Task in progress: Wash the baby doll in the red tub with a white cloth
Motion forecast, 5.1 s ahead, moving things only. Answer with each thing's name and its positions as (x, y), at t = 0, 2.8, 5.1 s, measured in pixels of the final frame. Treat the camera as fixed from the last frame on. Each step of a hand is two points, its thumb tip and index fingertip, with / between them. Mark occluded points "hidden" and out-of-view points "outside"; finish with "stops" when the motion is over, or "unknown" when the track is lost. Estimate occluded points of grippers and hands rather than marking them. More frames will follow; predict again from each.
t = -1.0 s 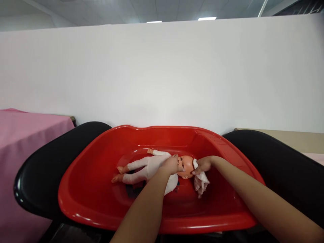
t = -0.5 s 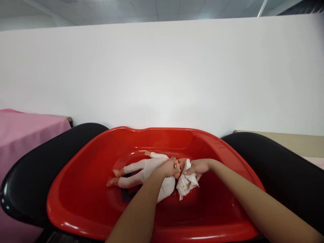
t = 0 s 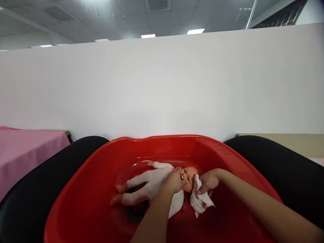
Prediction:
white cloth: (200, 198) (177, 177) (184, 180)
left hand: (188, 182)/(184, 170) (174, 170)/(175, 169) (187, 191)/(180, 171)
right hand: (199, 196)/(200, 196) (187, 195)/(176, 168) (195, 195)/(183, 174)

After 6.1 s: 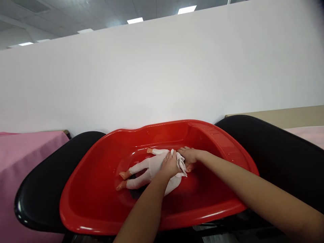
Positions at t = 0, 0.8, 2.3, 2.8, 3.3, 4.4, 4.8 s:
white cloth: (180, 163) hidden (176, 159) (178, 160) (179, 162) (168, 151) (176, 154)

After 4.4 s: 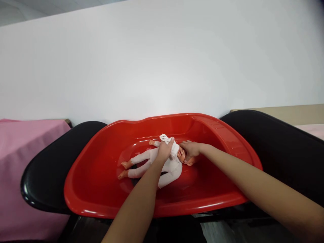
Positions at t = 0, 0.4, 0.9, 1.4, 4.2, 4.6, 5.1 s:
white cloth: (170, 143) (177, 147) (178, 152) (179, 157) (178, 145) (161, 148) (141, 152)
left hand: (173, 139)/(171, 140) (179, 150)/(178, 143) unknown

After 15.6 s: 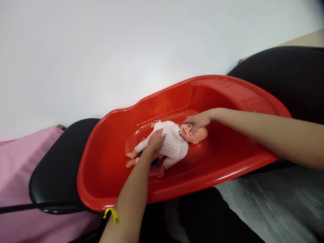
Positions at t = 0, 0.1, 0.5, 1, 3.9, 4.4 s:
white cloth: (169, 139) (169, 139) (166, 140) (162, 141) (142, 145) (142, 143)
left hand: (165, 135)/(162, 129) (163, 134)/(162, 129) (156, 134)/(156, 136) (147, 138)/(149, 139) (148, 147)/(145, 143) (152, 143)/(151, 138)

